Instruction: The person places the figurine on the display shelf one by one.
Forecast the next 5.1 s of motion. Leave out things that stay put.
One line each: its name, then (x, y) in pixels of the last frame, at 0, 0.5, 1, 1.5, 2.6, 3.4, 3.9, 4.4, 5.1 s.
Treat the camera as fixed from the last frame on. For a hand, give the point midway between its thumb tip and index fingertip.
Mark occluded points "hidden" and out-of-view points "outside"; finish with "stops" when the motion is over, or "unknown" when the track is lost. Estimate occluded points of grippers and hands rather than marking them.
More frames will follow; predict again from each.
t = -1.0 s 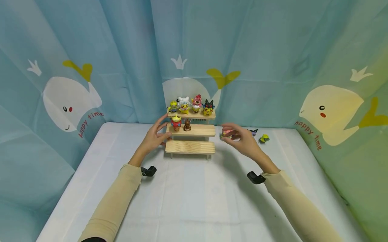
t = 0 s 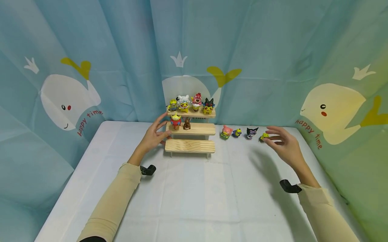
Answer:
small green figurine: (264, 138) (264, 138) (264, 138) (264, 138) (265, 137) (268, 133) (267, 132) (260, 131) (234, 124)
right hand: (274, 134) (277, 130) (273, 132) (272, 137) (271, 135) (275, 131) (275, 131) (267, 130) (240, 123)

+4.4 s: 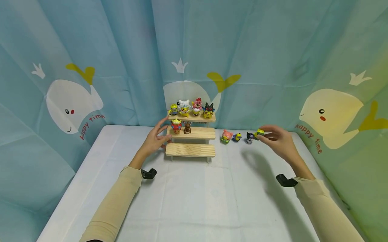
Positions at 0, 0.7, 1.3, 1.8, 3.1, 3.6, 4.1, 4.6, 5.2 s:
small green figurine: (259, 134) (233, 128) (211, 126) (200, 128) stops
right hand: (266, 133) (240, 126) (217, 125) (206, 126) (204, 127) (204, 127) (212, 129) (234, 133) (262, 135)

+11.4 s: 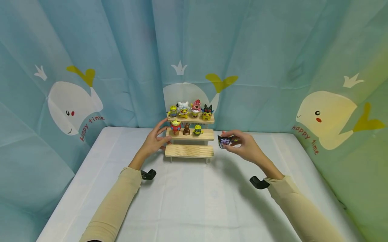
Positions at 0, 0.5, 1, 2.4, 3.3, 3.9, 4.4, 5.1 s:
black and purple Kuromi figurine: (224, 142) (201, 143) (185, 147) (176, 146) stops
right hand: (231, 142) (207, 144) (191, 146) (182, 146) (191, 147) (209, 150) (229, 146) (244, 139)

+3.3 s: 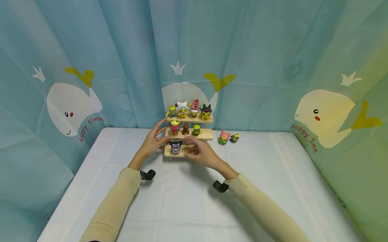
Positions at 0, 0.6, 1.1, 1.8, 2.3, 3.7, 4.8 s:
right hand: (190, 147) (208, 149) (228, 145) (242, 138) (245, 133) stops

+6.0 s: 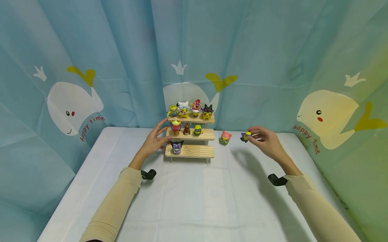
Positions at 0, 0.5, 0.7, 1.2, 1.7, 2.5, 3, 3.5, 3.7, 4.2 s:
green and blue alien figurine: (246, 136) (247, 138) (247, 138) (237, 138) (222, 138) (202, 141) (194, 145) (190, 146) stops
right hand: (254, 135) (256, 137) (256, 137) (246, 136) (231, 135) (210, 139) (202, 143) (198, 145) stops

